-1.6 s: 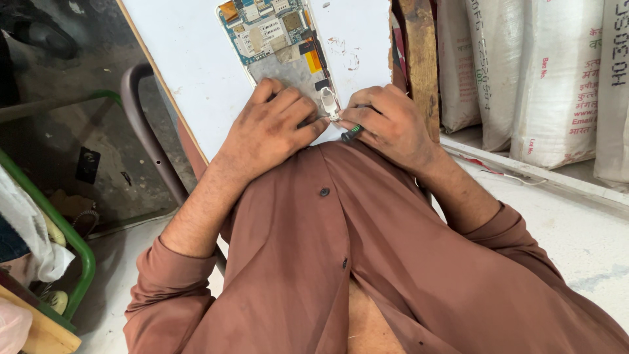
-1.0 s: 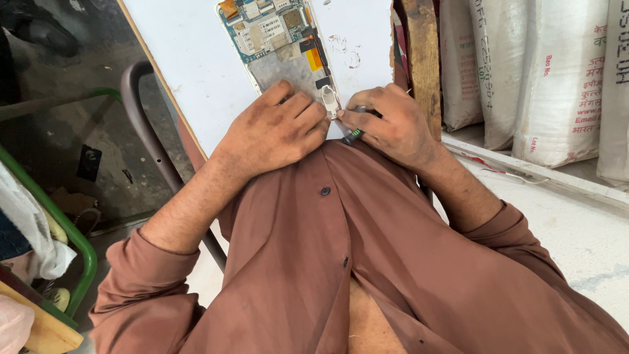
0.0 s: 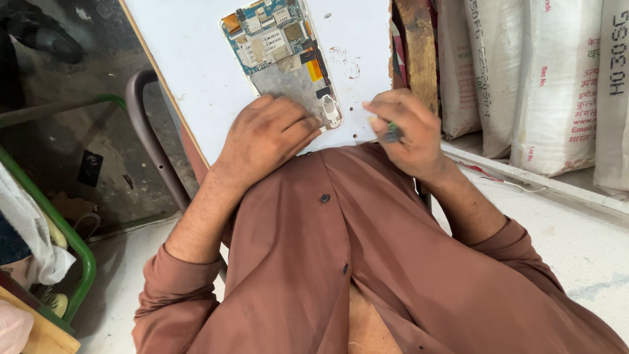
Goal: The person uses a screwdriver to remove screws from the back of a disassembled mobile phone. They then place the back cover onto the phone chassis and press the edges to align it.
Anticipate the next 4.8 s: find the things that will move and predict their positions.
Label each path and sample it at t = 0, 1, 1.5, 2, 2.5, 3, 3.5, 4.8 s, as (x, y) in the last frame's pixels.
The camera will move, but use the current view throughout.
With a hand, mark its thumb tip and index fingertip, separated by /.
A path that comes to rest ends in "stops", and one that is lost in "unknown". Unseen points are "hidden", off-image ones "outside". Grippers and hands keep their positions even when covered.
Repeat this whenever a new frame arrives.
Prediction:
green and black screwdriver: (392, 129) (397, 104) (366, 135) (369, 124) (365, 129) (362, 133) (357, 134) (375, 127)
left hand: (316, 132)/(308, 128) (317, 130)/(322, 128) (324, 126)/(316, 122) (324, 122)/(318, 110) (324, 127)/(325, 121) (324, 131)/(324, 126) (322, 131)/(318, 124) (327, 134)/(319, 125)
right hand: (368, 120)/(364, 106) (380, 106)/(378, 88) (340, 136)/(342, 119) (343, 123)/(354, 123) (340, 130)/(346, 123) (340, 132)/(342, 126) (343, 135)/(340, 124) (351, 132)/(361, 117)

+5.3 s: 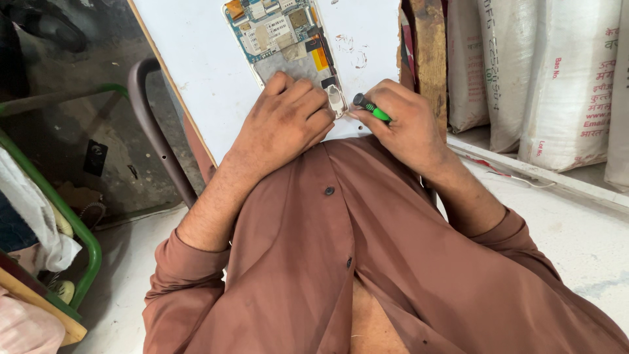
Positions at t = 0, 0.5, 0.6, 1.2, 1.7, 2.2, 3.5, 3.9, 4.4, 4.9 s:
green and black screwdriver: (378, 113) (376, 123) (375, 125) (370, 120) (377, 111) (382, 111) (374, 123) (370, 123) (365, 129) (366, 128)
left hand: (330, 120)/(319, 119) (332, 121)/(322, 116) (332, 125)/(323, 117) (338, 114)/(333, 109) (346, 106)/(353, 101) (343, 99)/(352, 91) (346, 92)/(351, 87) (347, 91)/(351, 88) (344, 100)/(346, 98) (342, 91)/(342, 92)
right hand: (352, 116)/(366, 106) (358, 124)/(352, 111) (358, 127)/(349, 111) (353, 119)/(354, 106) (349, 118)/(350, 114) (358, 114)/(353, 108) (355, 113)/(356, 104) stops

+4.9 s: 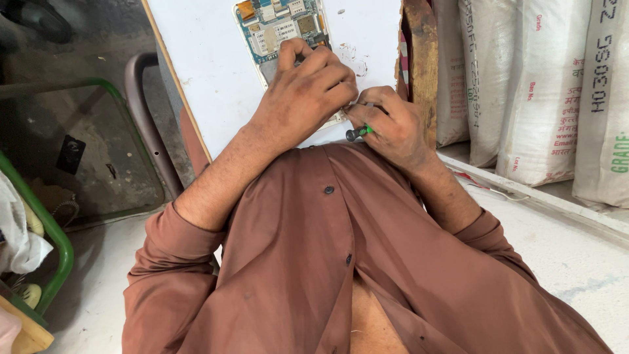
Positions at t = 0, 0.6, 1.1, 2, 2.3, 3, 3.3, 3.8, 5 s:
green and black screwdriver: (366, 131) (371, 124) (376, 118) (376, 109) (375, 107) (375, 109) (375, 107) (375, 108) (372, 111)
left hand: (345, 93)/(345, 95) (341, 105)/(335, 102) (349, 109)/(341, 104) (349, 100)/(343, 95) stops
right hand: (352, 113)/(356, 110) (350, 109)/(357, 103) (363, 106)/(362, 100) (353, 109)/(357, 95) (352, 112)/(361, 97) (347, 111)/(363, 102) (348, 108)/(360, 101) (349, 109)/(361, 104) (351, 116)/(360, 113)

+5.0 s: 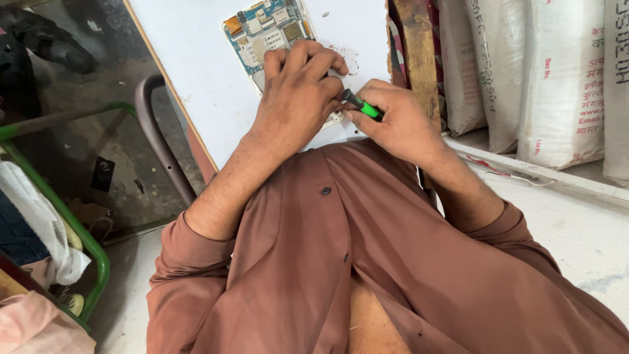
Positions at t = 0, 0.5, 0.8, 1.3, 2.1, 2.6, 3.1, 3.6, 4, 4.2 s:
left hand: (341, 103)/(334, 99) (342, 105)/(334, 97) (339, 108)/(334, 92) (347, 118)/(331, 103) (337, 114)/(325, 108) (331, 103)/(326, 100) (334, 107)/(324, 105) (328, 114)/(320, 111) stops
right hand: (347, 116)/(357, 112) (346, 105)/(361, 108) (348, 103)/(365, 108) (351, 102)/(365, 108) (351, 106)/(363, 111) (350, 109)/(359, 110) (350, 112)/(356, 109) (349, 113)/(357, 112) (353, 110)/(358, 108) (355, 105)/(356, 99)

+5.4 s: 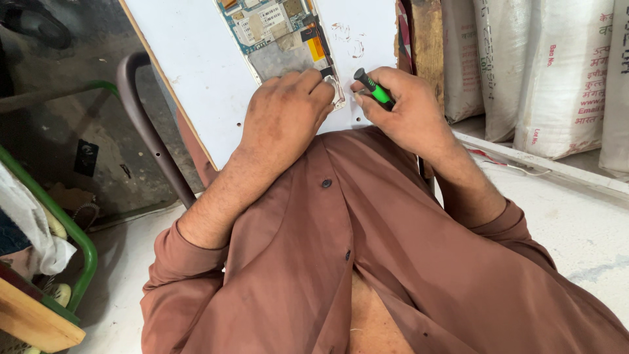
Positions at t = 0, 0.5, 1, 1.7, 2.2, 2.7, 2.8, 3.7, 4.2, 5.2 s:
left hand: (331, 108)/(321, 102) (328, 109)/(319, 106) (321, 108)/(317, 108) (318, 112)/(323, 108) (326, 110)/(326, 110) (338, 113)/(329, 106) stops
right hand: (358, 98)/(359, 87) (359, 98)/(358, 86) (363, 95)/(361, 81) (363, 98)/(360, 84) (349, 98)/(360, 96) (350, 98)/(361, 97) (349, 99)/(359, 96) (353, 102)/(361, 96) stops

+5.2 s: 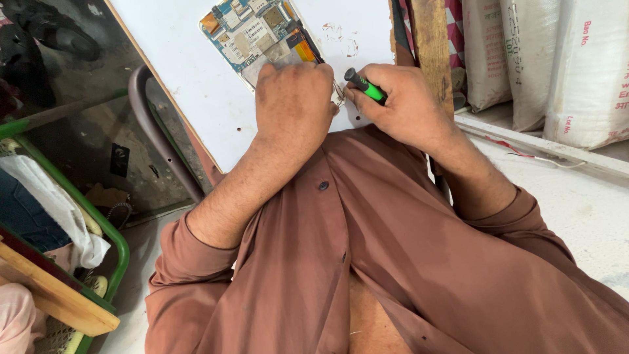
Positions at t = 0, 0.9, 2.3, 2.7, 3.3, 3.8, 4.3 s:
left hand: (333, 110)/(319, 93) (327, 106)/(318, 103) (332, 105)/(323, 95) (332, 106)/(315, 103) (332, 102)/(323, 98) (336, 91)/(332, 90) (331, 113)/(319, 100)
right hand: (350, 93)/(362, 95) (353, 86)/(360, 88) (350, 84)/(367, 90) (350, 82)/(365, 89) stops

